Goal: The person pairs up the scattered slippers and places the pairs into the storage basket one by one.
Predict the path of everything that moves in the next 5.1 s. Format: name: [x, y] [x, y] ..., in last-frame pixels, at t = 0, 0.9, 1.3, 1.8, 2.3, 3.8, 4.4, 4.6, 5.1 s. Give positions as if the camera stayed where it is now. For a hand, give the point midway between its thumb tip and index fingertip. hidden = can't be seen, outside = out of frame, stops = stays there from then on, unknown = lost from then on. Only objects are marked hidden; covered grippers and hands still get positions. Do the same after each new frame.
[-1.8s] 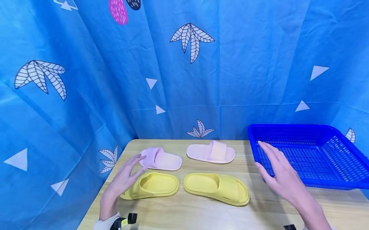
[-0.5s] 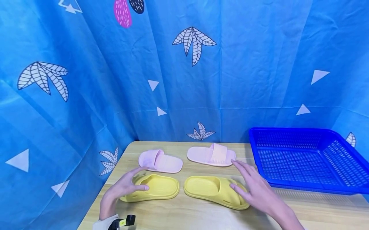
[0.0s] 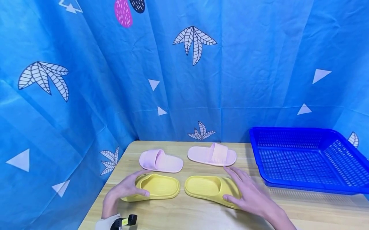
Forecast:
yellow slide slipper: [150, 187] [150, 188] [150, 188] [150, 188] [152, 181] [161, 167] [171, 167] [172, 166] [177, 167]
yellow slide slipper: [217, 191] [216, 191] [216, 191] [216, 191] [219, 187] [231, 172] [234, 171] stops
left hand: [147, 182] [146, 188] [145, 188] [146, 188] [146, 182] [154, 166] [162, 167] [163, 167] [167, 168]
right hand: [222, 182] [219, 189] [219, 192] [220, 192] [224, 189] [240, 176] [244, 175] stops

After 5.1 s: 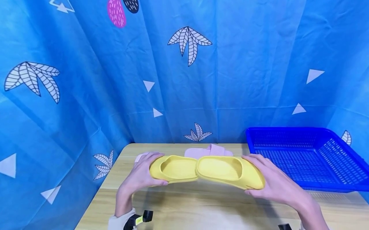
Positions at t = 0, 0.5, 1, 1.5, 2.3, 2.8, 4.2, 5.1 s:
yellow slide slipper: [174, 169] [175, 170] [179, 170] [183, 170] [185, 172] stops
yellow slide slipper: [231, 172] [230, 172] [228, 174] [226, 175] [222, 176] [218, 176] [211, 177] [210, 176]
left hand: [163, 169] [166, 170] [169, 169] [172, 170] [176, 171] [177, 172] [180, 174] [183, 174]
right hand: [241, 175] [240, 176] [238, 178] [235, 178] [233, 179] [229, 179] [221, 181] [220, 180]

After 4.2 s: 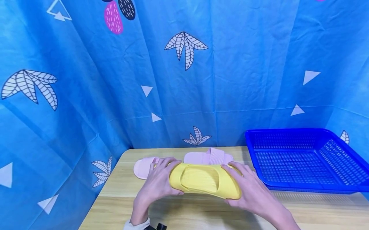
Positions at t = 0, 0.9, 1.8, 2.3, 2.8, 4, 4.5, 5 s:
yellow slide slipper: [186, 178] [186, 177] [187, 178] [188, 177] [189, 177] [192, 179] [194, 181] [195, 182]
right hand: [221, 184] [220, 184] [218, 185] [218, 184] [218, 184] [214, 185] stops

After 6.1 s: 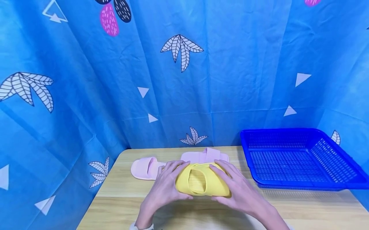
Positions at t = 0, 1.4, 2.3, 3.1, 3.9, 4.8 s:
yellow slide slipper: [190, 180] [188, 176] [190, 175] [197, 171] [211, 163] [228, 157]
yellow slide slipper: [207, 180] [208, 175] [208, 172] [216, 168] [229, 157] [243, 148]
left hand: [189, 181] [185, 178] [186, 176] [194, 172] [208, 163] [221, 152]
right hand: [209, 183] [249, 175] [264, 181] [265, 183] [266, 184] [272, 185]

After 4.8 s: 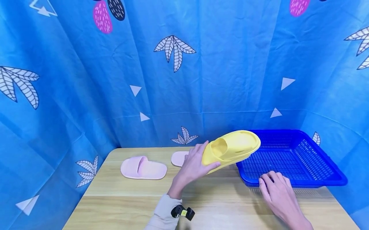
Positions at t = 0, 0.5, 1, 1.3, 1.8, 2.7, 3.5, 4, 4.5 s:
yellow slide slipper: [218, 157] [228, 155] [231, 156] [233, 155] [245, 151] [263, 152] [273, 162] [275, 166] [275, 167]
yellow slide slipper: [233, 148] [245, 146] [247, 146] [250, 146] [263, 143] [283, 144] [288, 160] [289, 165] [289, 165]
left hand: [212, 152] [222, 152] [225, 151] [228, 150] [239, 147] [255, 150] [266, 160] [267, 164] [265, 162]
right hand: [259, 183] [260, 183] [264, 182] [270, 182] [271, 182] [273, 181] stops

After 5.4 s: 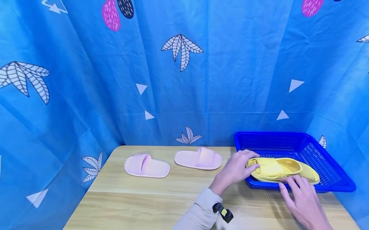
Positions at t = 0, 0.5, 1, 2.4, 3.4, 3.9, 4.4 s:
left hand: [258, 161] [247, 163] [229, 163] [190, 157] [172, 153] [158, 152] [152, 155]
right hand: [280, 185] [279, 185] [273, 179] [248, 161] [230, 155] [221, 155] [218, 158]

